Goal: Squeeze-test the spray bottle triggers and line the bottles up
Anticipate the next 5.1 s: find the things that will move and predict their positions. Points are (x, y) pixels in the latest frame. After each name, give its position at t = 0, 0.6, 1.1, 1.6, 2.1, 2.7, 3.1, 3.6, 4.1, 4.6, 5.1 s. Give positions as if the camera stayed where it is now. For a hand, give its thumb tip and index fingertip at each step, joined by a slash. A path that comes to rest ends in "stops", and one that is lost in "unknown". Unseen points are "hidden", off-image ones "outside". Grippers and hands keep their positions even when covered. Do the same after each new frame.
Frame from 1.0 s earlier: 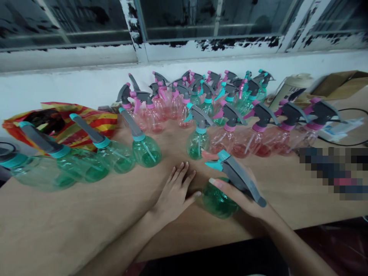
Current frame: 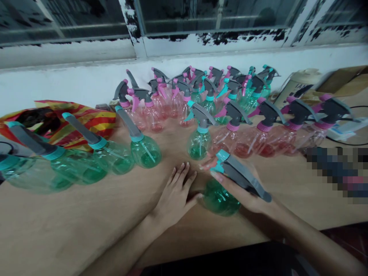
green spray bottle: (225, 191) (222, 190) (222, 190) (223, 194) (222, 193) (222, 192) (222, 199) (221, 196) (220, 196) (221, 198) (222, 200)
right hand: (214, 177)/(206, 170) (211, 179)/(206, 157) (212, 179)/(206, 157) (212, 178)/(209, 175) unknown

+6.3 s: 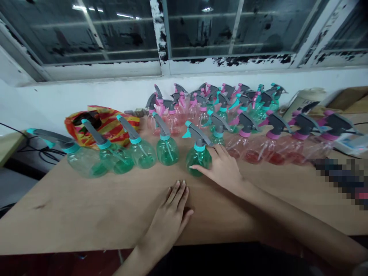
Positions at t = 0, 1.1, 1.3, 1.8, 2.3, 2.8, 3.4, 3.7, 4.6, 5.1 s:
green spray bottle: (198, 156) (191, 141) stops
green spray bottle: (218, 138) (218, 138) (220, 141) (224, 151) (241, 179) (257, 188) (273, 182) (278, 182) (275, 177) (273, 177)
left hand: (191, 211)/(190, 188) (198, 207)/(198, 187) (209, 212)/(208, 189) (212, 187)/(207, 171) (233, 193)/(217, 165) (249, 209)/(229, 175) (229, 194)/(219, 173) (213, 193)/(205, 175) (215, 195)/(207, 177) (215, 195)/(207, 177)
right hand: (191, 166)/(205, 151) (224, 146)/(228, 141) (212, 143)/(224, 133) (214, 152)/(224, 145) (231, 187)/(237, 170) (239, 171)/(230, 156) (243, 169)/(234, 157) (245, 170)/(240, 160) (246, 170)/(244, 162) (247, 171)/(241, 160)

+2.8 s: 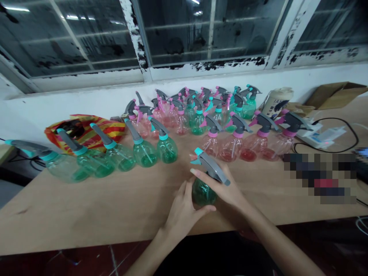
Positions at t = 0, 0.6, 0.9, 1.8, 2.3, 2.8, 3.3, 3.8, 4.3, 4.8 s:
green spray bottle: (205, 186) (208, 181) (210, 181) (209, 177) (208, 178) (206, 176) (201, 175) (200, 178) (199, 176) (197, 175)
left hand: (213, 207)/(197, 175) (195, 193)/(190, 174) (185, 193)/(179, 176) (187, 195)/(181, 179) stops
right hand: (193, 172)/(191, 159) (200, 169)/(193, 159) (201, 170)/(198, 161) (202, 171)/(201, 164) (204, 172)/(200, 162) (203, 172)/(199, 158) (198, 170)/(194, 160) (199, 170)/(195, 164) (199, 171)/(197, 154) (196, 170)/(195, 154)

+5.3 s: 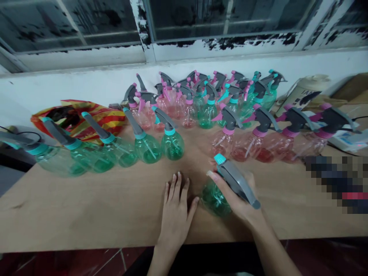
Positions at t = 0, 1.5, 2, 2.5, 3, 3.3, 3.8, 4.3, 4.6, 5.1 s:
green spray bottle: (219, 192) (217, 186) (219, 189) (217, 187) (215, 183) (215, 184) (218, 185) (220, 186) (212, 175) (197, 144)
right hand: (211, 176)/(211, 177) (211, 171)/(207, 155) (211, 174)/(205, 166) (210, 174)/(209, 157) (209, 170)/(204, 158) (209, 167)/(208, 167) (202, 189)/(209, 153) (220, 198)/(231, 169) (211, 184)/(218, 168) (195, 147)/(207, 133)

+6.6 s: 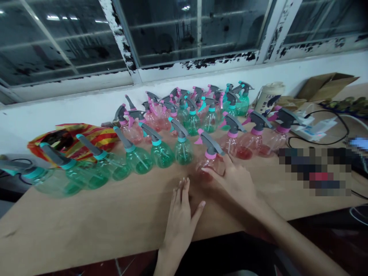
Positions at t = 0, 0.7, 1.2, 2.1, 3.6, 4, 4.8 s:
pink spray bottle: (210, 163) (212, 188) (219, 189) (216, 176) (207, 178) stops
left hand: (198, 201)/(189, 178) (218, 207)/(200, 176) (228, 219)/(208, 179) (203, 205)/(196, 183) stops
right hand: (206, 168)/(216, 159) (211, 193)/(215, 166) (212, 178)/(211, 171) (211, 169)/(213, 171) (205, 171)/(202, 160) (203, 172)/(203, 168) (205, 172)/(204, 157)

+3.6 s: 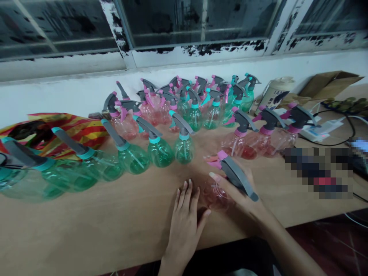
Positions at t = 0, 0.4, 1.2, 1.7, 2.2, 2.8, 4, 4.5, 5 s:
right hand: (213, 177)/(210, 164) (211, 177)/(211, 173) (212, 178)/(212, 160) (213, 170)/(211, 164) (212, 177)/(210, 165) (211, 178)/(209, 161) (213, 175)/(213, 161) (212, 176)/(213, 158) (211, 175)/(209, 160)

